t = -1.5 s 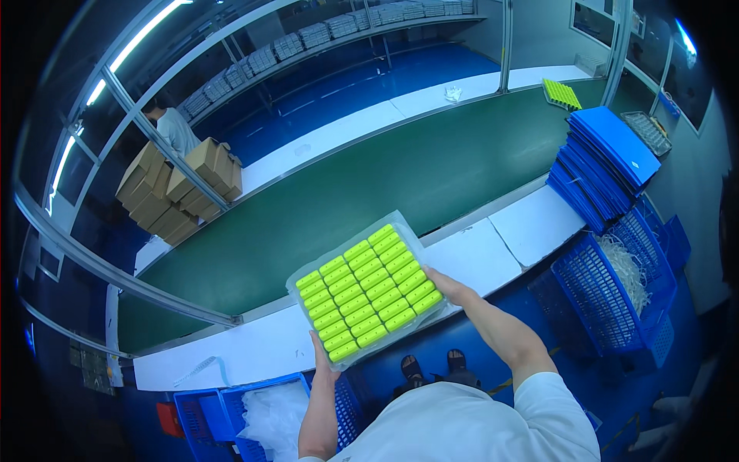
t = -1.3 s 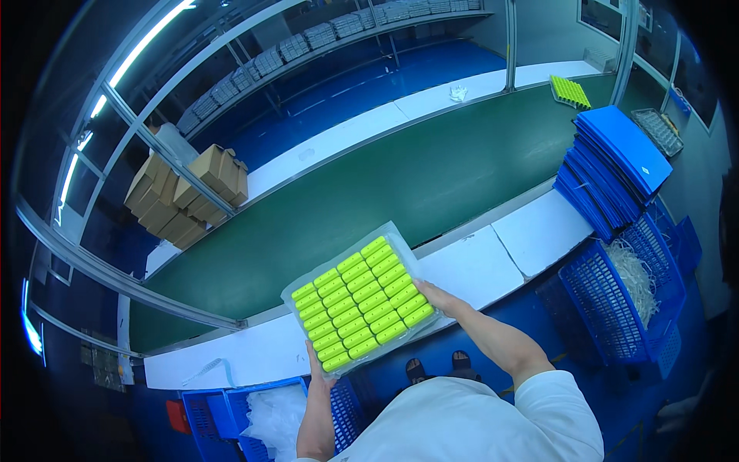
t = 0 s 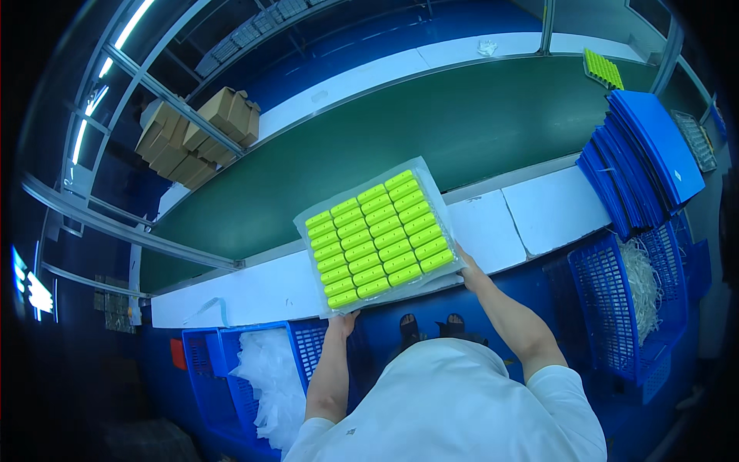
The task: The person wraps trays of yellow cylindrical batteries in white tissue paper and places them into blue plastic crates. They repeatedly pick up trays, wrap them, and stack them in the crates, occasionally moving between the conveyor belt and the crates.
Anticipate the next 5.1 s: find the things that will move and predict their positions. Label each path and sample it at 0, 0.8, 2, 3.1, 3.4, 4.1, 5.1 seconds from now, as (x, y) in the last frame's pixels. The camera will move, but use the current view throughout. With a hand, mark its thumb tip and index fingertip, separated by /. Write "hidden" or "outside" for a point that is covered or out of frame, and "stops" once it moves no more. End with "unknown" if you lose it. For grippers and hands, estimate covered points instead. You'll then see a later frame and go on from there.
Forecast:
white tissue sheet: hidden hidden hidden hidden hidden (217, 378) (257, 330)
left hand: (337, 292)/(344, 285) (322, 276)/(334, 270) (318, 268)/(335, 267) (338, 293)/(351, 288) (279, 347)/(270, 353) (222, 377)/(222, 369) (260, 350)/(264, 347)
right hand: (454, 242)/(445, 243) (431, 223)/(437, 211) (441, 233)/(440, 222) (478, 223)/(470, 213) (503, 273)/(515, 272) (274, 356)/(284, 348) (277, 306)/(278, 307)

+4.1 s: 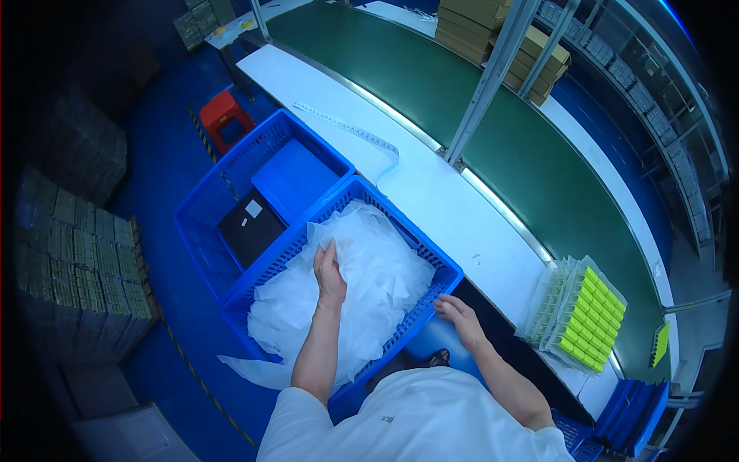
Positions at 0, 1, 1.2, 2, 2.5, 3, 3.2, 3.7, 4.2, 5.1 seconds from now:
clear tray of yellow batteries: (659, 344) (659, 344) (659, 344) (659, 344) (659, 344) (659, 344) (659, 344) (659, 344) (661, 337) (629, 320)
white tissue sheet: (341, 248) (504, 290) (534, 306) (600, 324) (609, 328) (618, 329) (621, 332) (635, 318) stops
left hand: (331, 243)/(340, 233) (435, 281)/(433, 279) (460, 245)/(460, 250) (596, 268)/(589, 256) (588, 316)/(596, 294) (582, 301)/(591, 277) (579, 299)/(589, 274) (619, 323)/(628, 301) (645, 319)/(653, 301) (611, 283)/(604, 275)
right hand: (444, 304)/(441, 296) (527, 288)/(520, 285) (545, 307)/(538, 304) (603, 347)/(601, 345) (604, 353)/(605, 346) (583, 383)/(593, 365) (598, 378)/(606, 362) (641, 333)/(644, 334) (642, 346)/(640, 346) (630, 337)/(628, 340)

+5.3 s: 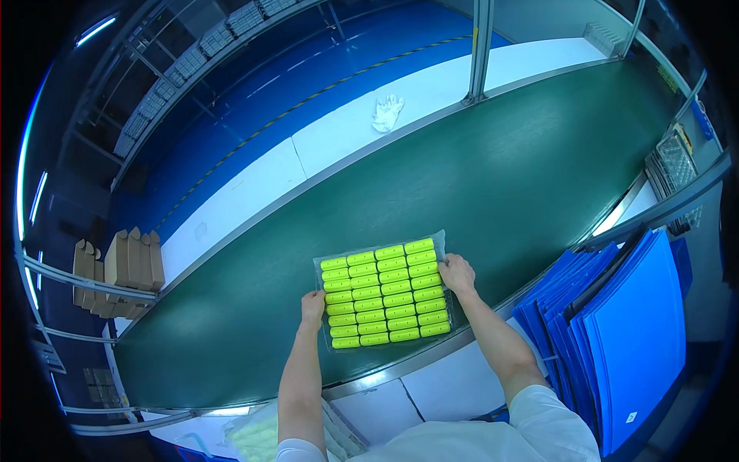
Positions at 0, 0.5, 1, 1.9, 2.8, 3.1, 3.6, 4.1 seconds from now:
stack of yellow battery trays: (271, 434) (271, 434) (271, 434) (271, 434) (271, 434) outside (323, 447) (312, 432)
clear tray of yellow batteries: (385, 293) (344, 306) (258, 412) outside (275, 461) (273, 457) (274, 453) (274, 448)
left hand: (324, 294)/(326, 295) (272, 307)/(284, 311) (193, 410)/(203, 401) (205, 444)/(216, 440) (234, 452)/(231, 440) outside/(258, 448) outside/(273, 455) outside/(263, 450)
right hand: (442, 265)/(445, 262) (412, 244)/(416, 243) (293, 347)/(295, 346) outside/(292, 449) (335, 453)/(335, 432) (331, 443)/(338, 425) (310, 411)/(313, 399) (356, 424)/(362, 406)

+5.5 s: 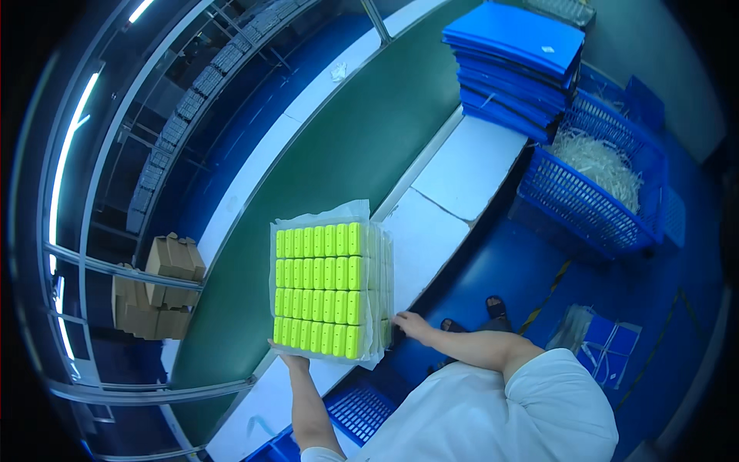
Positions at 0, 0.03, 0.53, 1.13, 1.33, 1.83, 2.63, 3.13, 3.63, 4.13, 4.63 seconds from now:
stack of yellow battery trays: (376, 291) (376, 289) (389, 330) (393, 331) (393, 331) (398, 326) (377, 314) stops
clear tray of yellow batteries: (320, 290) (321, 288) (340, 277) (342, 275) (343, 275) (345, 276) (336, 276) stops
narrow folded white tissue piece: hidden hidden hidden hidden hidden hidden hidden hidden hidden (349, 386) (372, 380)
left hand: (272, 340)/(287, 329) (277, 331)/(291, 315) (341, 343)/(347, 331) unknown
right hand: (393, 315)/(396, 314) (394, 317)/(396, 319) (416, 258)/(410, 269) (415, 266)/(407, 277) (415, 267)/(410, 278) (432, 260)/(427, 263) (421, 362)/(426, 357) (447, 381)/(452, 375) (438, 372)/(443, 368) (368, 400)/(362, 388) (366, 386)/(362, 381)

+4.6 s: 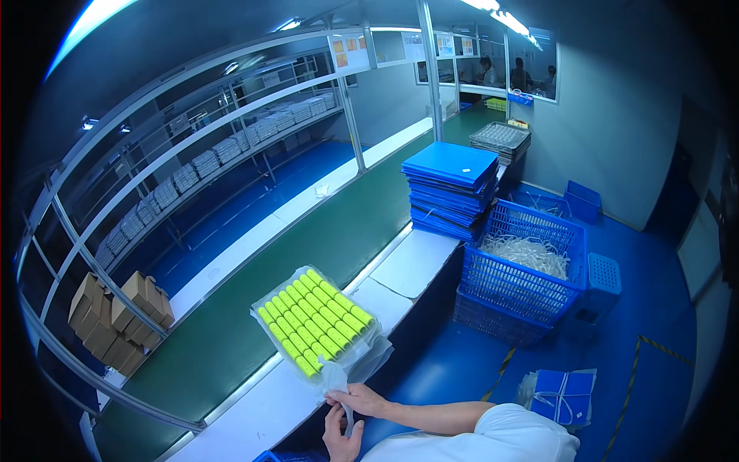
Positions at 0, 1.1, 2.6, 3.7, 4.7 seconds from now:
narrow folded white tissue piece: (337, 387) (337, 370) hidden hidden hidden
left hand: (362, 423)/(344, 409) (333, 430)/(339, 426) outside outside outside
right hand: (331, 393)/(327, 397) (336, 339)/(327, 345) (308, 336)/(299, 323) outside (244, 454)/(248, 457)

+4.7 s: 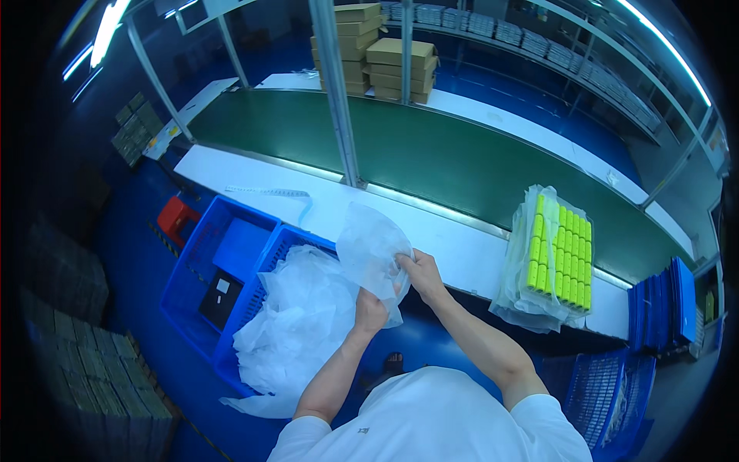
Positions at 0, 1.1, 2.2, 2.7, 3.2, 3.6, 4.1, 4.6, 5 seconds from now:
white tissue sheet: (373, 254) (554, 268) (575, 243) (577, 254) (563, 253) (567, 259) stops
left hand: (399, 287)/(389, 268) (536, 203)/(532, 209) (553, 256)/(557, 229) (554, 245)/(554, 216) (539, 234)/(537, 208) (541, 229)/(538, 203) (557, 213)/(555, 183) (499, 427)/(517, 420) (381, 415)/(373, 403)
right hand: (399, 256)/(394, 260) (590, 256)/(586, 251) (584, 274)/(592, 257) (548, 320)/(562, 295) (564, 303)/(575, 295) (563, 357)/(573, 357) (362, 450)/(355, 448) outside outside

